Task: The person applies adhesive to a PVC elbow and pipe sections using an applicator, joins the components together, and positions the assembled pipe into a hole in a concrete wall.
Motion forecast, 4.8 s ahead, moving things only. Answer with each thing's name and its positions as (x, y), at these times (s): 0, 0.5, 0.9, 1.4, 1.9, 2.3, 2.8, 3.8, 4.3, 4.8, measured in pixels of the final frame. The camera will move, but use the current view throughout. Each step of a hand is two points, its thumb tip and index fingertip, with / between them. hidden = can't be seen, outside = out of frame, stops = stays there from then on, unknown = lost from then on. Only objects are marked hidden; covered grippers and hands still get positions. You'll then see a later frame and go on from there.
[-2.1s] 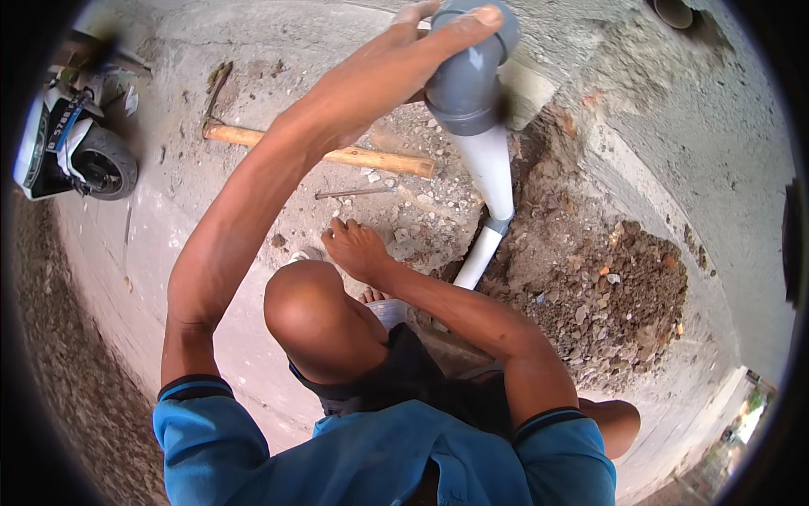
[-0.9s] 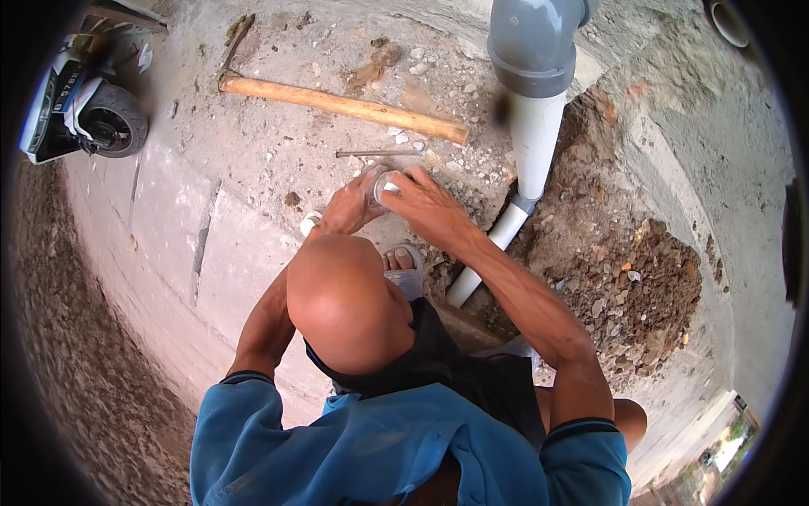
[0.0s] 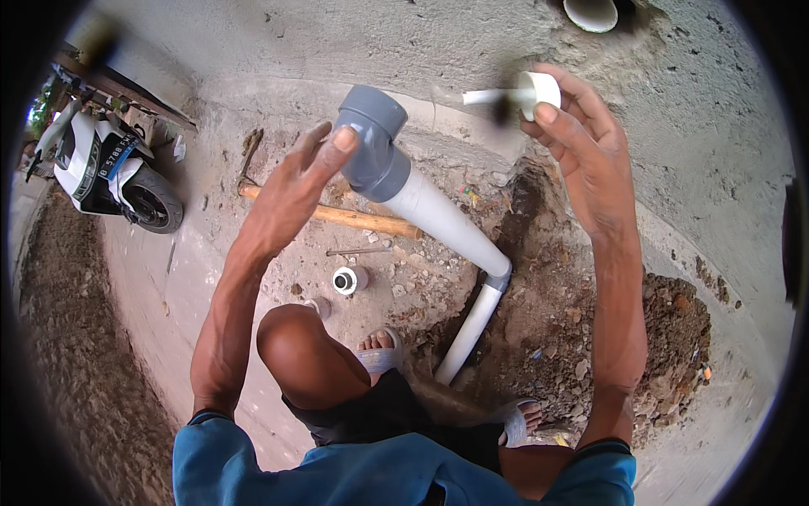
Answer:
white cap with applicator brush: (531, 96) (415, 74) (425, 64) (414, 70) (409, 70) (427, 77) (419, 66) (377, 266) (377, 273) (367, 267)
metal adhesive can: (350, 280) (350, 280) (350, 280) (350, 280) (350, 280) (350, 280) (350, 280) (350, 280) (354, 271) (349, 251)
left hand: (344, 138)/(323, 137) (390, 175)/(347, 153) (384, 181)/(343, 161) (386, 180)/(346, 164) (385, 178)/(341, 163) (386, 178)/(343, 161) (384, 181)/(341, 167) (350, 301)/(317, 260) (363, 287)/(346, 251) (351, 269)/(366, 248)
right hand: (543, 111)/(537, 77) (423, 88)/(408, 58) (444, 80)/(412, 56) (418, 88)/(412, 53) (416, 84)/(405, 58) (436, 94)/(422, 63) (436, 78)/(410, 56) (377, 278)/(382, 249) (368, 279)/(382, 263) (355, 273)/(372, 260)

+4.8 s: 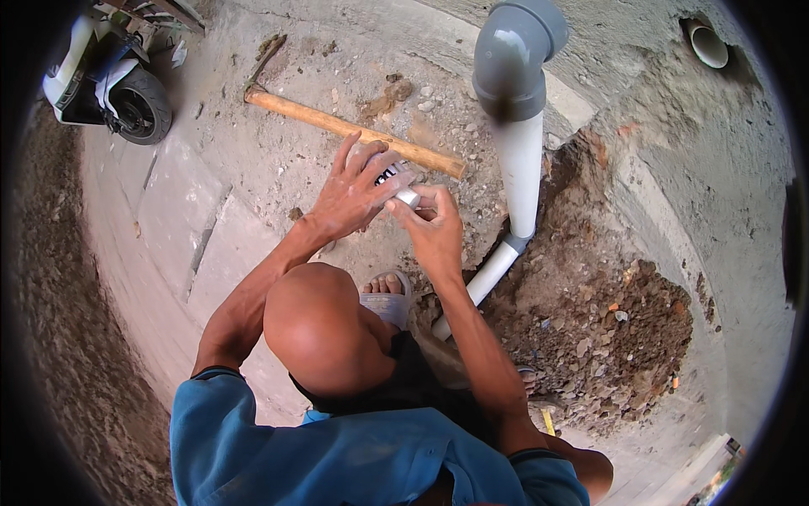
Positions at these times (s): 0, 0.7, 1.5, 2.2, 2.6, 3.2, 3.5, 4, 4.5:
white PVC pipe assembly with gray elbows: (520, 154) (520, 154) (520, 154) (529, 156) (525, 158) (525, 158) (525, 158) (585, 224) (607, 170)
white cap with applicator brush: (407, 197) (466, 198) (551, 32) (515, 31) (620, 176) (366, 202) stops
metal adhesive can: (389, 176) (372, 191) (373, 206) stops
left hand: (381, 198)/(410, 176) (390, 207)/(360, 174) (489, 92)/(428, 66) (514, 108)/(461, 76) (427, 49)/(383, 28) (374, 111)/(327, 61) (493, 158)/(433, 86) (625, 218)/(588, 116) (699, 184)/(680, 98)
right hand: (393, 203)/(413, 192) (487, 195)/(479, 187) (581, 34)/(559, 21) (547, 26)/(519, 23) (627, 178)/(621, 151) (369, 216)/(370, 199) (351, 205)/(352, 189) (379, 216)/(388, 201) (492, 256)/(517, 248)

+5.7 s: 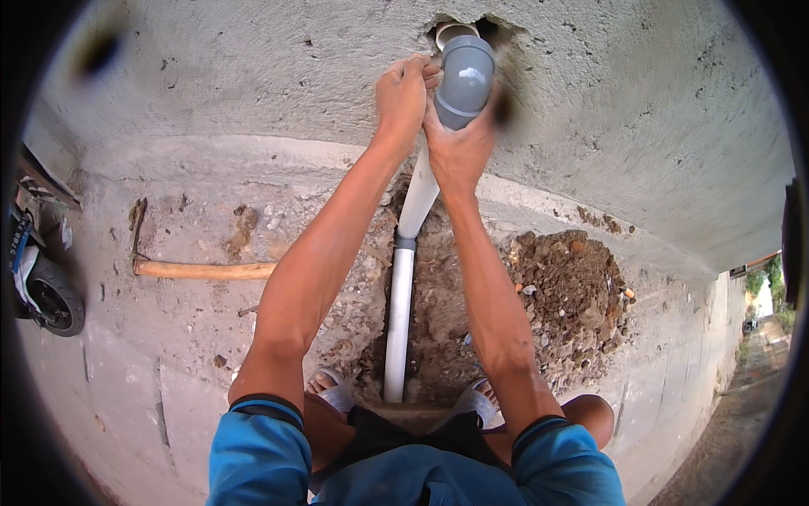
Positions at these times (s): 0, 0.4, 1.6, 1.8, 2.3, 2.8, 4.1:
white PVC pipe assembly with gray elbows: (421, 187) (421, 179) (423, 169) (424, 164) (419, 162) (423, 157) (438, 150)
left hand: (419, 56)/(434, 62) (422, 59)/(451, 66) (438, 38)/(468, 62) (449, 27)/(474, 52) (442, 30)/(468, 45) (447, 33)/(465, 49) (429, 36)/(455, 65)
right hand: (420, 103)/(492, 79) (425, 104)/(490, 79) (433, 91)/(494, 74) (429, 89)/(491, 70) (424, 90)/(488, 67) (423, 93)/(497, 56) (458, 57)/(482, 30)

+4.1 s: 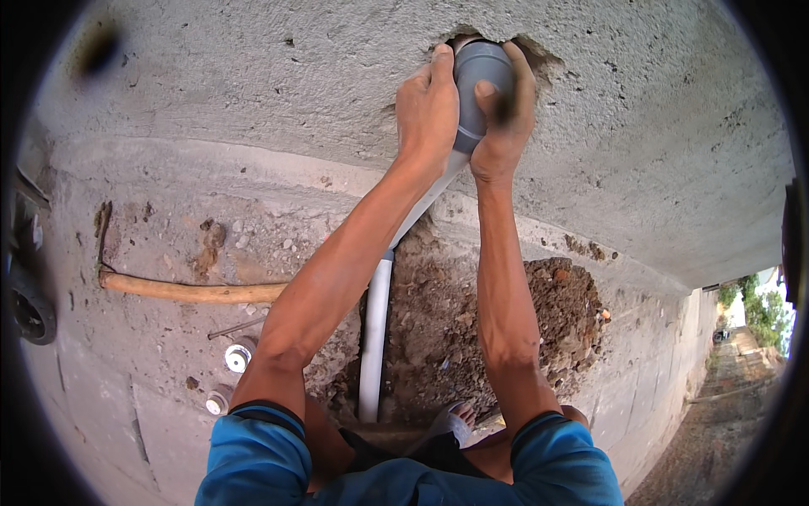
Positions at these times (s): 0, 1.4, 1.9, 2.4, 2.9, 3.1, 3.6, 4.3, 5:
white PVC pipe assembly with gray elbows: (437, 187) (424, 183) (433, 186) (433, 193) (423, 156) (418, 150) (432, 163) (436, 168) (429, 167)
left hand: (443, 47)/(466, 84) (452, 47)/(473, 68) (460, 46)/(483, 69) (491, 90)/(407, 44) (491, 91)/(414, 57) (477, 113)/(429, 75) (484, 116)/(442, 81) (490, 116)/(442, 84) (483, 113)/(438, 80)
right hand: (480, 83)/(507, 49) (505, 61)/(508, 41) (538, 66)/(505, 52) (486, 139)/(506, 126) (378, 168)/(416, 150) (378, 171)/(413, 148) (387, 174)/(413, 149) (385, 166)/(429, 154) (383, 173)/(424, 150)

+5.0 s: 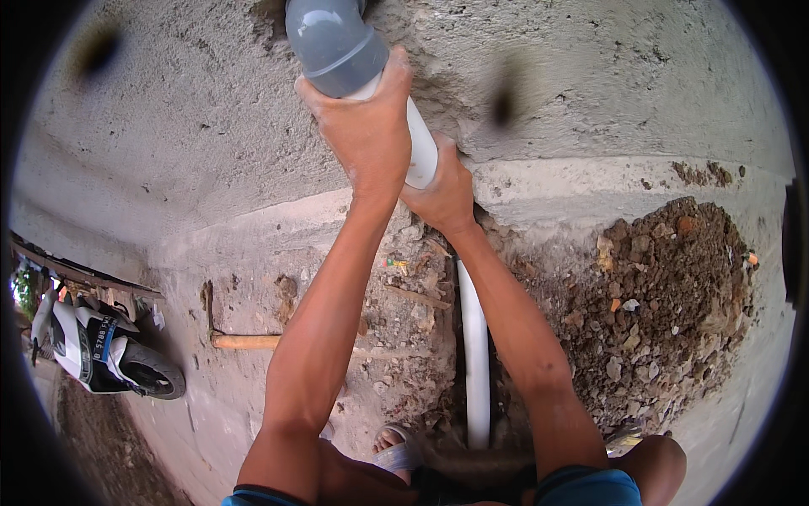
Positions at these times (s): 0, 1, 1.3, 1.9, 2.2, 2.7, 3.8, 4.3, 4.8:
white PVC pipe assembly with gray elbows: (421, 152) (412, 147) (415, 150) (423, 139) (416, 193) (389, 200) (414, 181) (414, 179) (407, 176)
left hand: (405, 54)/(340, 60) (413, 76)/(349, 70) (413, 71)/(343, 66) (314, 77)/(314, 61) (301, 66)/(309, 36) (324, 44)/(333, 28) (348, 24)/(330, 19) (337, 27)/(340, 17) (332, 26)/(376, 15)
right hand: (395, 179)/(428, 133) (394, 177)/(425, 135) (395, 177)/(425, 135) (395, 179)/(432, 138) (418, 151)/(480, 89) (347, 34)/outside outside outside outside/(399, 3)

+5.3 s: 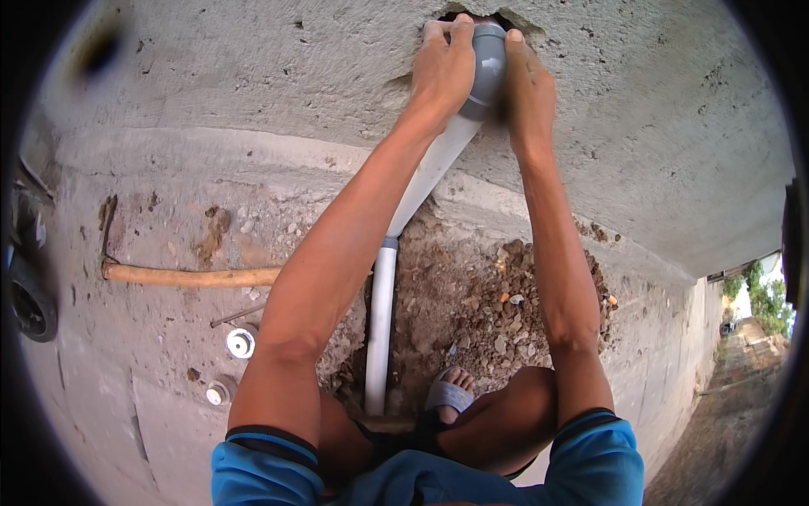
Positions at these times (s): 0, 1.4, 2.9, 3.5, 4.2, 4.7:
left hand: (467, 23)/(464, 41) (453, 16)/(466, 42) (478, 16)/(486, 36) (463, 18)/(473, 47) (459, 14)/(477, 55) (461, 14)/(480, 51)
right hand: (517, 35)/(499, 44) (515, 22)/(486, 32) (499, 29)/(506, 37) (479, 14)/(493, 42) (474, 29)/(493, 46) (468, 25)/(497, 43)

